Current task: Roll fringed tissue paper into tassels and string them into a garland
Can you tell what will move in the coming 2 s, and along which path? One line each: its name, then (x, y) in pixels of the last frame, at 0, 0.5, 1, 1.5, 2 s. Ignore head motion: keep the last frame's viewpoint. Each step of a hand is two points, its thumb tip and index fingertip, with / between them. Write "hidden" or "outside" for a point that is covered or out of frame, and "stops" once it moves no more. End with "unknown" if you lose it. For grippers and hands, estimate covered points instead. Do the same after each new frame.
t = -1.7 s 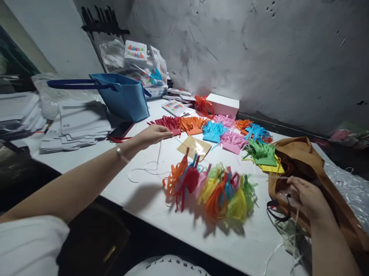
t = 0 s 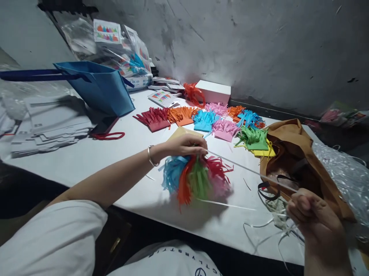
multicolored tissue tassel garland: (196, 176) (160, 154) (176, 199) (191, 204) (192, 219)
left hand: (207, 151)/(203, 156) (202, 147)/(191, 146) (204, 183)/(200, 177) (199, 209)/(204, 157) (192, 240)/(218, 170)
right hand: (309, 196)/(306, 214) (263, 175)/(263, 161) (204, 183)/(205, 175) (196, 202)/(204, 173) (196, 202)/(195, 205)

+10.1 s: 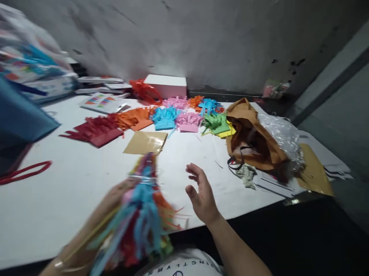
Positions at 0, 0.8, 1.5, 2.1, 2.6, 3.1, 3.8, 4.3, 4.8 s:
multicolored tissue tassel garland: (140, 215) (104, 194) stops
white tassel bunting package: hidden (269, 181) (221, 216) (179, 262) (182, 246) (178, 236) (150, 230) (198, 265) (152, 270)
right hand: (184, 186)/(190, 168) (271, 180)/(272, 176) outside/(218, 267) (198, 222)/(195, 209) (207, 201)/(202, 199) (198, 206)/(190, 207) (181, 225)/(167, 219) (232, 248)/(223, 247) (171, 248)/(154, 244)

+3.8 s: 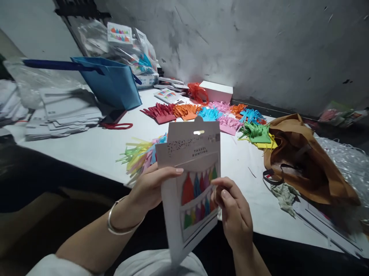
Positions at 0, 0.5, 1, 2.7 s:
white tassel bunting package: (193, 188) (246, 225) (191, 217) (187, 171)
open brown cardboard box: (55, 226) (55, 226) (55, 226) (23, 271)
left hand: (184, 169)/(187, 165) (210, 230)/(200, 148) (189, 208)/(197, 194) (96, 271)/(92, 261)
right hand: (224, 192)/(210, 183) (285, 229)/(269, 229) (214, 205)/(207, 191) (101, 239)/(108, 243)

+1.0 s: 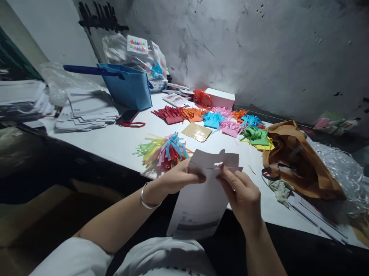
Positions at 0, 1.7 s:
white tassel bunting package: (205, 192) (198, 161)
open brown cardboard box: (66, 219) (49, 244)
left hand: (205, 182)/(210, 173) (106, 255)/(102, 246)
right hand: (224, 181)/(219, 169) (124, 216)/(127, 221)

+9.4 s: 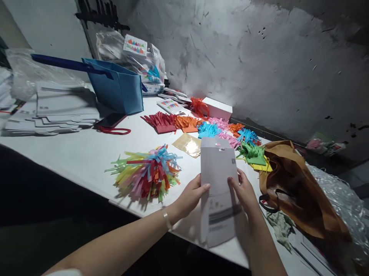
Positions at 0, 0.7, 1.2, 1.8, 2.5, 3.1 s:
white tassel bunting package: (220, 190) (198, 233) (196, 230) (200, 239) (209, 237) (206, 225)
left hand: (213, 184)/(213, 175) (187, 230)/(196, 206) (185, 226)/(191, 202) (186, 234)/(196, 208) (195, 234)/(203, 203) (187, 224)/(188, 208)
right hand: (227, 177)/(231, 172) (214, 209)/(220, 191) (210, 218)/(211, 205) (211, 224)/(213, 226) (217, 227)/(231, 241) (219, 233)/(222, 211)

